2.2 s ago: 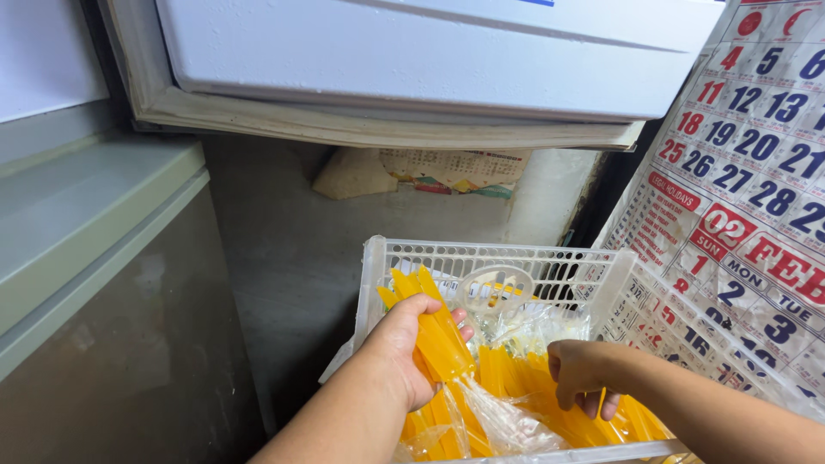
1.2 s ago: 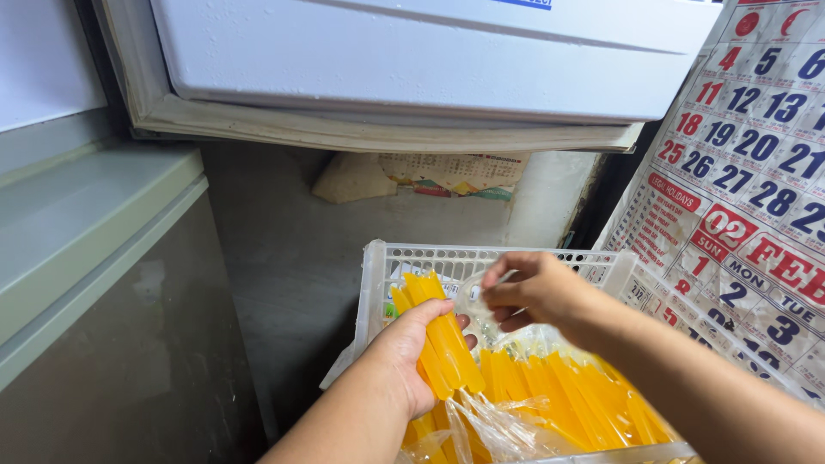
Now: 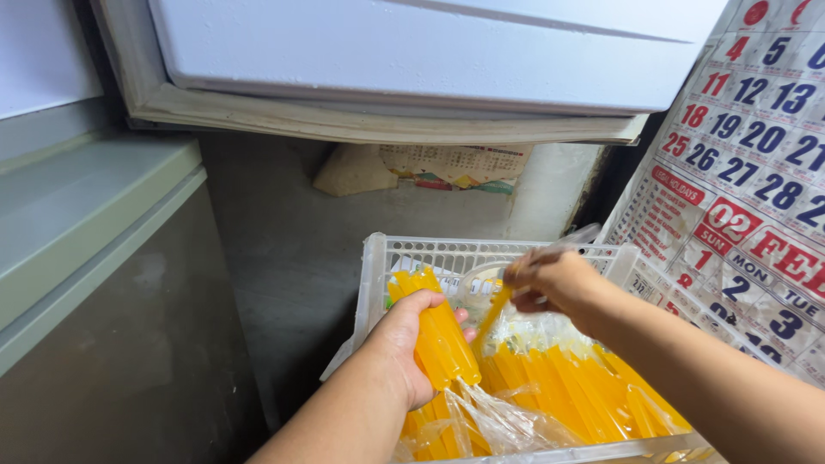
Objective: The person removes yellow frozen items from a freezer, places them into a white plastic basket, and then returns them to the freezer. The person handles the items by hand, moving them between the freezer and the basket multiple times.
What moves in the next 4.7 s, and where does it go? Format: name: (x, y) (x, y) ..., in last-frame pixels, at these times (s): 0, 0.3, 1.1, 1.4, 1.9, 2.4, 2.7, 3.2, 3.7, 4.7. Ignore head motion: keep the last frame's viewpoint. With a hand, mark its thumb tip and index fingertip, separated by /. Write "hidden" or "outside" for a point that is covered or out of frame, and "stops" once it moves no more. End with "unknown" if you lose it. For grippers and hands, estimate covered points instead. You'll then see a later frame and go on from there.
yellow ice pop: (492, 314) (479, 257) hidden hidden hidden hidden hidden hidden hidden hidden
yellow ice pop: hidden hidden hidden hidden hidden (491, 282) (455, 278) hidden hidden hidden
left hand: (439, 296)/(449, 304) (422, 272)/(448, 295) (435, 297)/(446, 302) (437, 296)/(448, 302) (439, 298)/(451, 305) (430, 288)/(450, 301) (410, 268)/(447, 289) (433, 295)/(448, 305) (435, 296)/(447, 304) (422, 275)/(447, 299)
right hand: (509, 278)/(509, 280) (505, 262)/(512, 249) (499, 300)/(499, 309) (493, 355)/(497, 352) (491, 381)/(496, 363) (523, 258)/(525, 256) (479, 291)/(486, 278) (512, 272)/(502, 289) (469, 360)/(460, 349) (512, 240)/(521, 240)

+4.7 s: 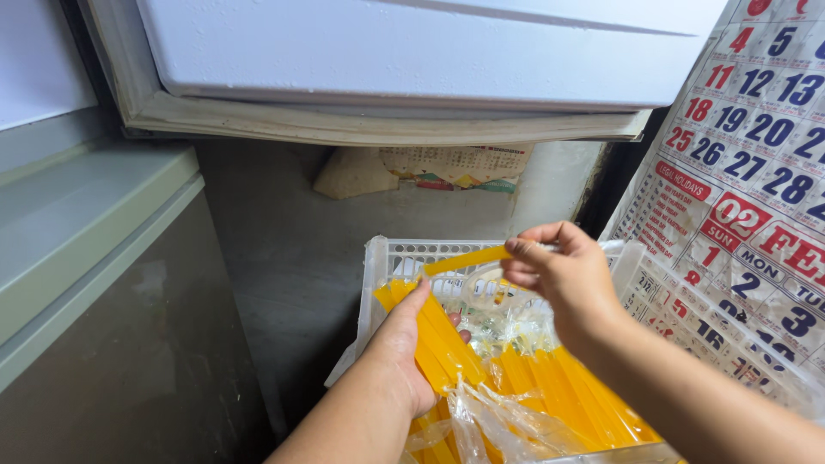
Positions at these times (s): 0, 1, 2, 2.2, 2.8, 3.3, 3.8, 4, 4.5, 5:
bunch of yellow ice pops: (437, 339) (437, 337) (440, 335) (438, 333) (441, 328) (445, 321) (446, 320) (446, 320) (445, 323) (436, 324)
yellow ice pop: hidden hidden (475, 274) (460, 307) hidden hidden hidden hidden hidden hidden
yellow ice pop: hidden hidden hidden hidden hidden hidden hidden hidden (495, 296) (469, 297)
left hand: (423, 279)/(449, 303) (437, 290)/(448, 307) (435, 279)/(454, 300) (427, 268)/(460, 303) (445, 286)/(457, 306) stops
right hand: (515, 242)/(523, 242) (535, 368)/(534, 374) (503, 299)/(513, 289) (479, 345)/(497, 328) (541, 261)/(526, 289) (521, 377)/(509, 380) (528, 379)/(528, 379) (536, 381)/(526, 379) (502, 305)/(498, 312) (473, 305)/(468, 301)

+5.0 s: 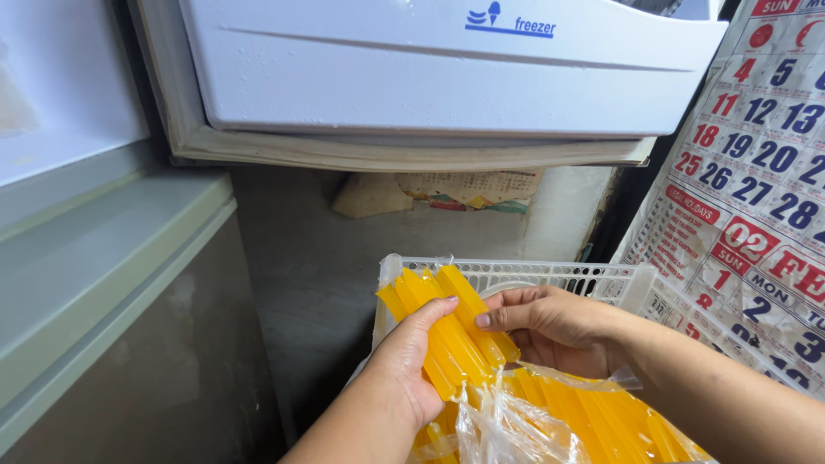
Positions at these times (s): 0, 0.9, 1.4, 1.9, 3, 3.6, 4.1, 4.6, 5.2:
bunch of yellow ice pops: (446, 338) (347, 285) (88, 197) outside hidden hidden hidden hidden hidden
yellow ice pop: (477, 312) (396, 249) (154, 129) outside hidden hidden hidden hidden hidden
left hand: (452, 297)/(465, 304) (349, 218)/(386, 234) (15, 75)/(132, 112) unknown
right hand: (481, 319)/(476, 316) (403, 248)/(389, 262) (163, 120)/(139, 164) outside unknown

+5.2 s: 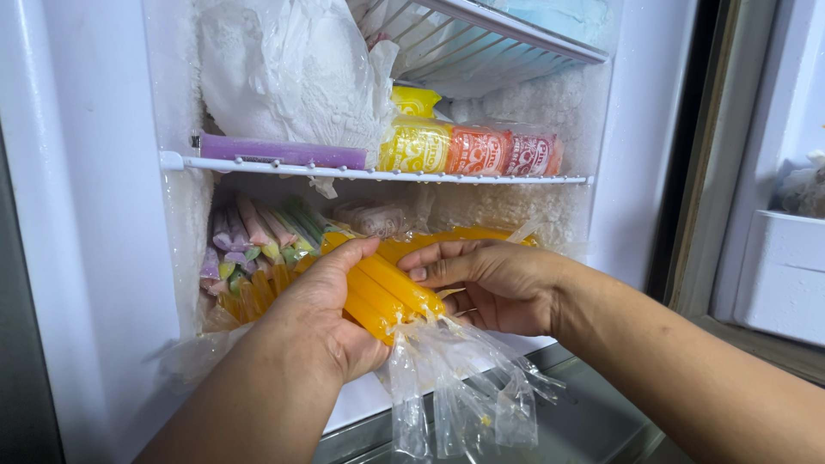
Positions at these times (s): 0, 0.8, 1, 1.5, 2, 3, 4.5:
yellow ice pop: (410, 264) (428, 246) (415, 246) hidden hidden hidden hidden
yellow ice pop: hidden (421, 295) (420, 294) (421, 292) (435, 233) hidden hidden
right hand: (418, 276)/(405, 267) (440, 250)/(441, 240) (428, 254)/(433, 247) (412, 261)/(411, 266) (437, 235)/(439, 227) (385, 267)/(382, 264) (381, 279)/(383, 279)

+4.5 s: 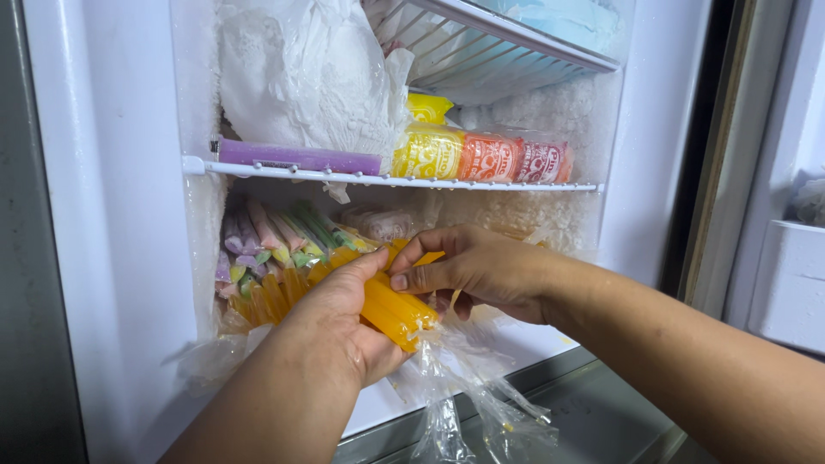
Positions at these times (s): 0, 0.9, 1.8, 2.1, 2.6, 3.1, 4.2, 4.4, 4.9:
yellow ice pop: (406, 295) (469, 239) hidden hidden hidden hidden hidden hidden hidden
yellow ice pop: hidden hidden (402, 291) (416, 278) (459, 244) hidden hidden hidden hidden
left hand: (377, 252)/(403, 264) (384, 257)/(389, 268) (381, 254)/(412, 265) (381, 252)/(399, 262) (378, 247)/(394, 263) (364, 248)/(394, 263) (376, 269)/(388, 268) (372, 270)/(386, 267) (377, 271)/(411, 266)
right hand: (399, 285)/(399, 284) (476, 243)/(480, 229) (404, 292)/(402, 289) (419, 278)/(415, 263) (477, 256)/(479, 248) (429, 265)/(423, 270) (440, 255)/(440, 245) (434, 256)/(435, 248) (405, 299)/(398, 284)

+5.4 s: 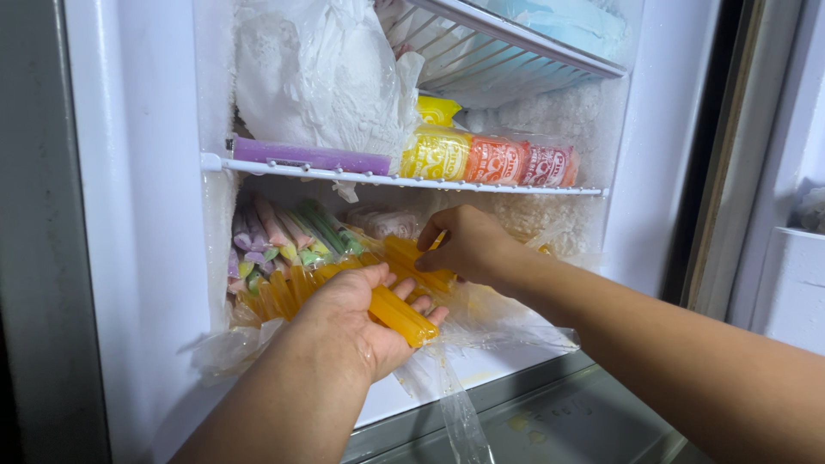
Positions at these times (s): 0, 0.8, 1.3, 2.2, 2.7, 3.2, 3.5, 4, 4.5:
yellow ice pop: hidden (403, 308) (420, 255) (477, 243) hidden hidden hidden hidden hidden
yellow ice pop: hidden hidden hidden hidden (389, 315) (410, 263) (495, 232) (490, 243) (489, 242)
left hand: (382, 269)/(394, 273) (374, 267)/(415, 269) (372, 265)/(395, 276) unknown
right hand: (424, 269)/(428, 254) (403, 306)/(393, 295) (440, 256)/(441, 254) (493, 243)/(493, 239) (398, 299)/(393, 296) (432, 276)/(435, 265) (512, 242)/(514, 232) (511, 242)/(508, 238) (537, 251)/(519, 249)

